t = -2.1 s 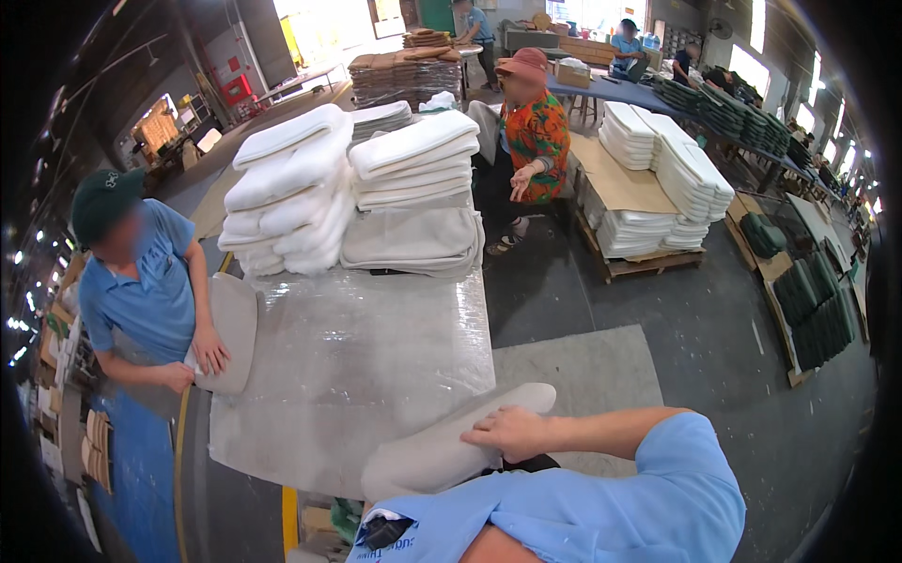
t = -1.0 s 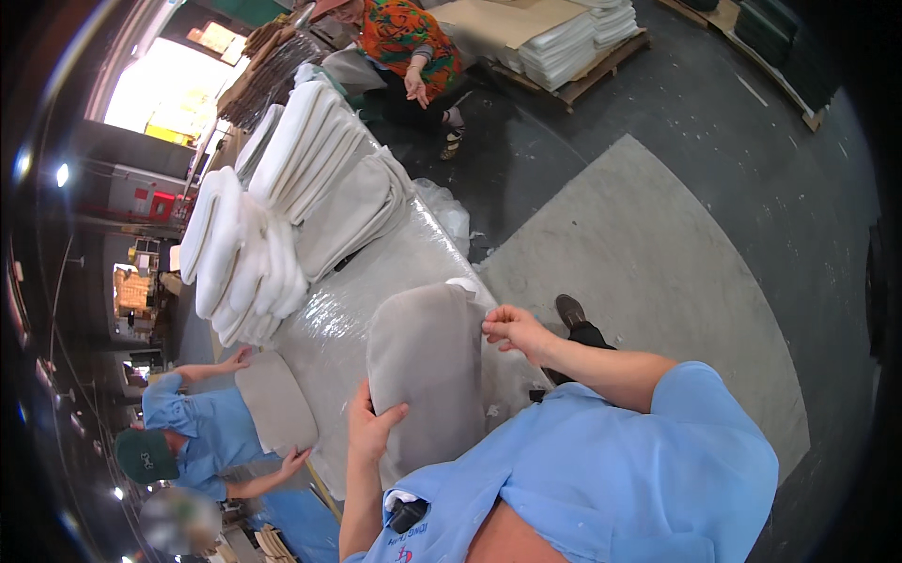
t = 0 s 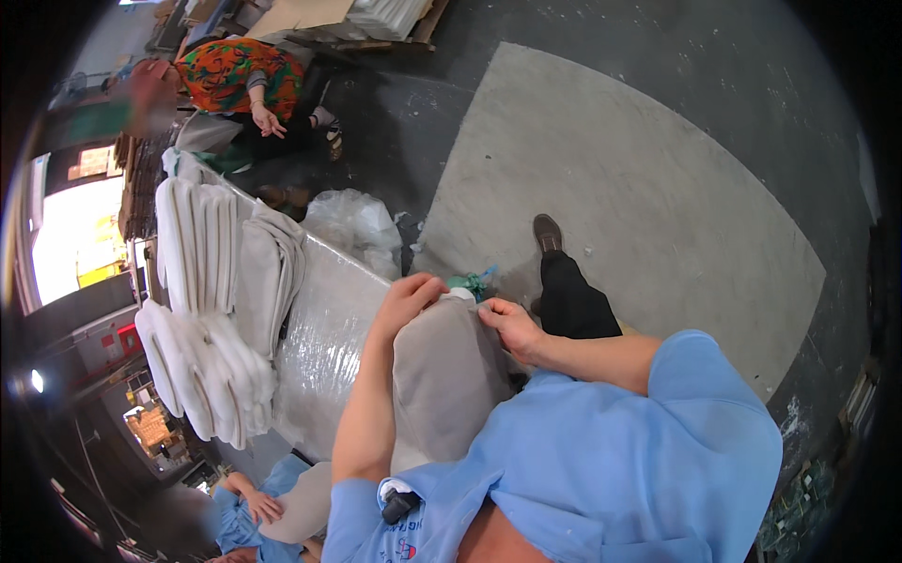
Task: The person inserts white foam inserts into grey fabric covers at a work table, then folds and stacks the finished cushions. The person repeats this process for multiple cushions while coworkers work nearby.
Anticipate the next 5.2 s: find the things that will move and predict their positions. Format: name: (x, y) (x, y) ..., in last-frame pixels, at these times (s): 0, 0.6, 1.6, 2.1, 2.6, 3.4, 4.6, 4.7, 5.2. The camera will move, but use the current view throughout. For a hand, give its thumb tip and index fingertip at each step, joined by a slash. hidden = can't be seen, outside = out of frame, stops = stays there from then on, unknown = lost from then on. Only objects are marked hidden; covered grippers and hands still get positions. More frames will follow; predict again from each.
grey fabric-covered cushion: (447, 383) (446, 383) (500, 364) (520, 347) (545, 342) (514, 341) (464, 335) (470, 346) (478, 343)
left hand: (437, 284)/(443, 292) (473, 302)/(468, 300) (502, 286)/(502, 293) (505, 258)/(506, 273) (507, 267)/(503, 279) (486, 239)/(510, 241) (434, 240)/(467, 231) (451, 247)/(484, 244) (493, 265)/(505, 258)
right hand: (478, 308)/(471, 313) (482, 301)/(480, 313) (501, 276)/(489, 294) (501, 252)/(488, 277) (518, 272)/(516, 278) (496, 267)/(493, 271) (489, 237)/(468, 269) (507, 234)/(483, 258) (473, 263)/(463, 283)

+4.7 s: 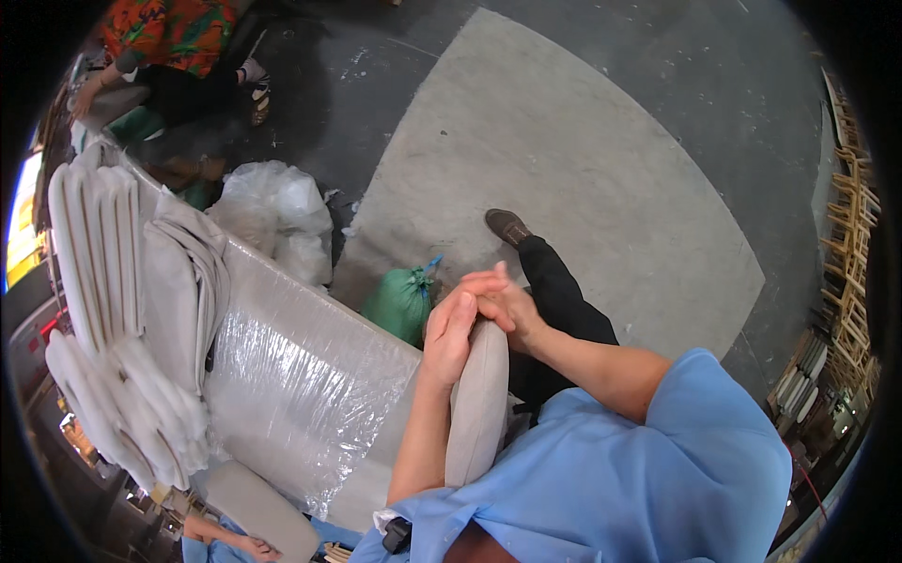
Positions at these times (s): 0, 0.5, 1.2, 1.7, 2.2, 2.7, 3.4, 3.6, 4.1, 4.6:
grey fabric-covered cushion: (478, 404) (491, 403) (473, 396) (452, 436) (456, 438) (475, 419) (475, 413) (471, 415) (477, 405) (476, 438)
left hand: (464, 289)/(502, 281) (492, 295)/(500, 281) (438, 409)/(441, 395) (420, 442)/(427, 440) (416, 467)/(419, 467) (448, 460)/(448, 456) (451, 456)/(470, 446) (446, 456)/(468, 450) (448, 449)/(466, 445) (521, 498)/(518, 478)
right hand: (509, 255)/(472, 279) (512, 327)/(474, 333) (444, 265)/(445, 313) (334, 353)/(368, 384) (343, 389)/(367, 379) (426, 397)/(411, 377) (403, 419)/(407, 405) (400, 414)/(408, 405) (399, 412)/(402, 398) (386, 408)/(393, 375)

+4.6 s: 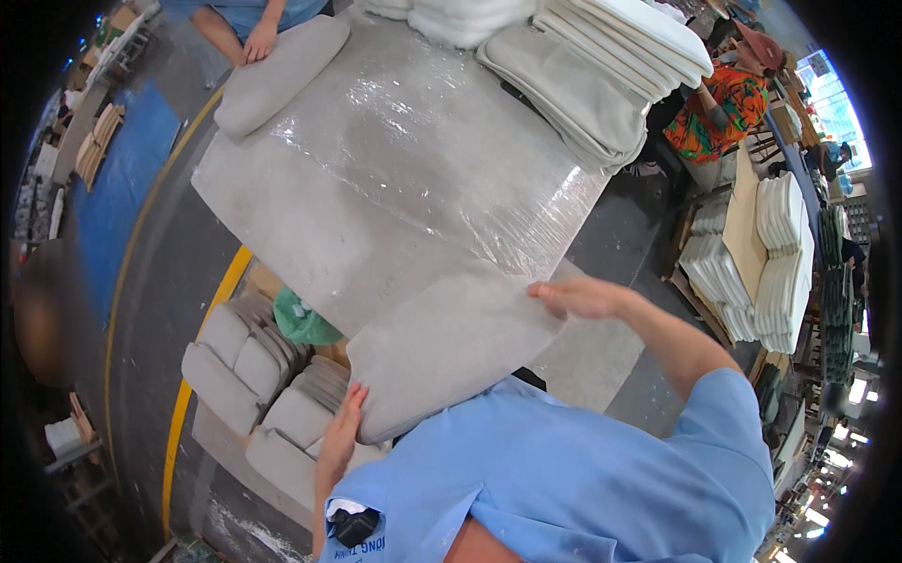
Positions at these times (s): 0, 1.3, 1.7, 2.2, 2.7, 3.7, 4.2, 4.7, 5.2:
grey fabric-covered cushion: (451, 349) (458, 200) (462, 328) (465, 328) (460, 329) (459, 334) (460, 340) (465, 347) (467, 350)
left hand: (356, 401)/(368, 390) (366, 223)/(365, 208) (440, 309)/(432, 303) (429, 294)/(426, 288) (417, 290)/(408, 297) (349, 322)/(345, 320) (380, 366)/(363, 375) (364, 351)/(362, 372) (358, 350)/(366, 366)
right hand: (538, 289)/(529, 286) (486, 294)/(490, 240) (501, 372)/(490, 357) (482, 278)/(476, 252) (475, 262)/(479, 257) (531, 241)/(536, 230) (527, 285)/(547, 284) (522, 276)/(549, 284) (520, 265)/(537, 281)

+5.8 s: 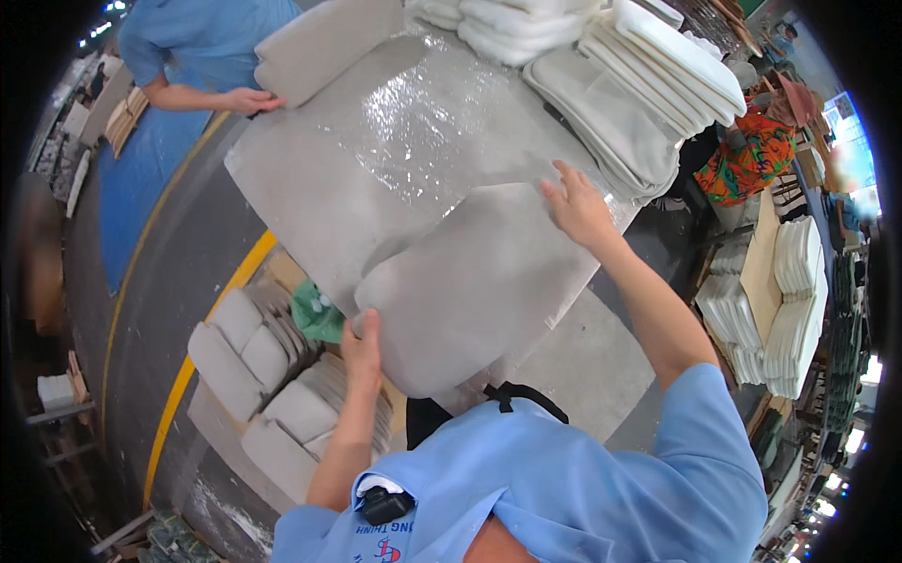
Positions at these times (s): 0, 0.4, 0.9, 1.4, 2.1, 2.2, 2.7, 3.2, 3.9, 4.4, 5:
grey fabric-covered cushion: (476, 289) (470, 282) (478, 279) (473, 272) (474, 278) (475, 278) (481, 278) (457, 294) (431, 304) (442, 295) (459, 280)
left hand: (370, 310)/(367, 315) (380, 315)/(381, 318) (375, 320)/(386, 321) (360, 315)/(385, 307) (371, 318)/(390, 316) (371, 318)/(388, 313) (402, 302)/(385, 302) (274, 199)/(323, 206) (336, 179)/(364, 165) (369, 187)/(371, 172) (380, 174)/(395, 175)
right hand: (543, 190)/(560, 174) (499, 238)/(528, 196) (420, 312)/(436, 256) (426, 389)/(407, 353) (410, 353)/(397, 307) (404, 349)/(391, 308) (540, 196)/(556, 178) (539, 380)/(561, 317) (470, 282)/(463, 266) (394, 181)/(383, 165) (413, 158)/(406, 154)

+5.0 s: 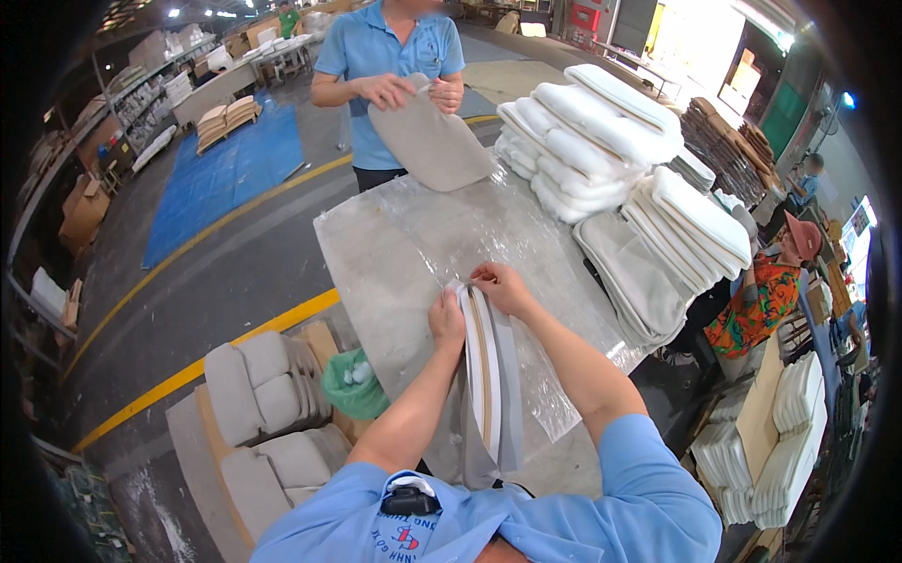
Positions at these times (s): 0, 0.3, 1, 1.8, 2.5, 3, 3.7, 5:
grey fabric-covered cushion: (485, 383) (488, 383) (492, 381) (483, 382) (475, 375) (471, 381) (464, 385) (534, 412)
left hand: (446, 286)/(455, 291) (449, 284)/(456, 292) (472, 284)/(467, 285) (466, 283)/(461, 284) (510, 228)/(521, 264) (489, 237)/(511, 264) (417, 275)/(417, 279) (575, 371)/(589, 339)
right hand: (474, 281)/(469, 277) (476, 283)/(469, 277) (474, 283)/(469, 274) (467, 281)/(462, 280) (467, 283)/(460, 287) (469, 297)/(463, 299) (589, 403)/(576, 394) (590, 373)/(605, 364)

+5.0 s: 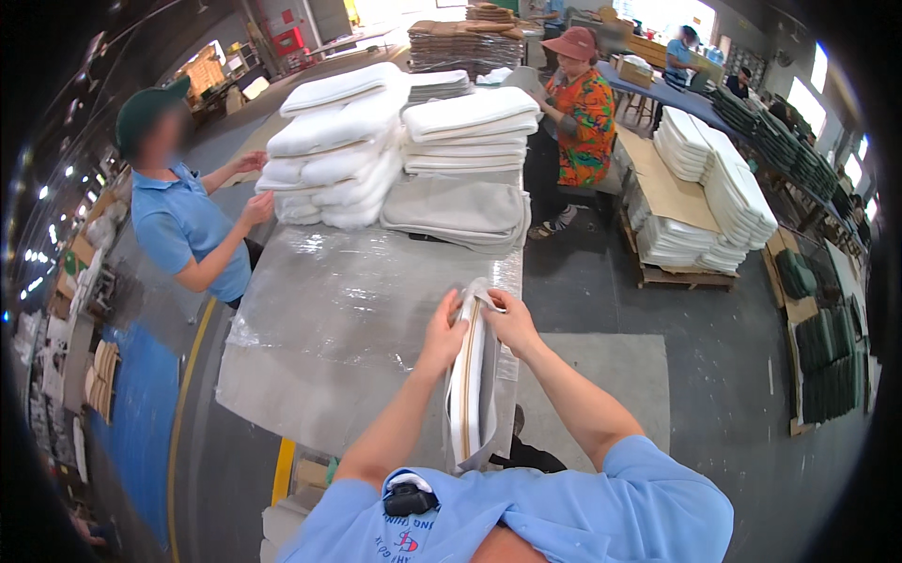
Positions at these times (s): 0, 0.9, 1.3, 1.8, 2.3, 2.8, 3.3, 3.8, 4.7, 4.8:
grey fabric-covered cushion: (472, 377) (476, 377) (471, 380) (475, 363) (480, 359) (421, 390) (392, 376) (432, 421) (457, 447) (460, 445)
left hand: (466, 323)/(454, 290) (485, 279)/(490, 282) (462, 292)/(465, 299) (436, 290)/(438, 293) (448, 440)/(447, 442) (371, 438)/(350, 422) (375, 436)/(369, 414) (412, 431)/(438, 432) (425, 410)/(417, 400) (430, 409)/(422, 410)
right hand: (480, 311)/(487, 292) (483, 294)/(482, 309) (466, 315)/(478, 328) (465, 272)/(457, 282) (483, 263)/(481, 273) (476, 284)/(466, 283) (421, 261)/(416, 265) (443, 390)/(444, 376) (449, 401)/(451, 390) (456, 400)/(461, 390)

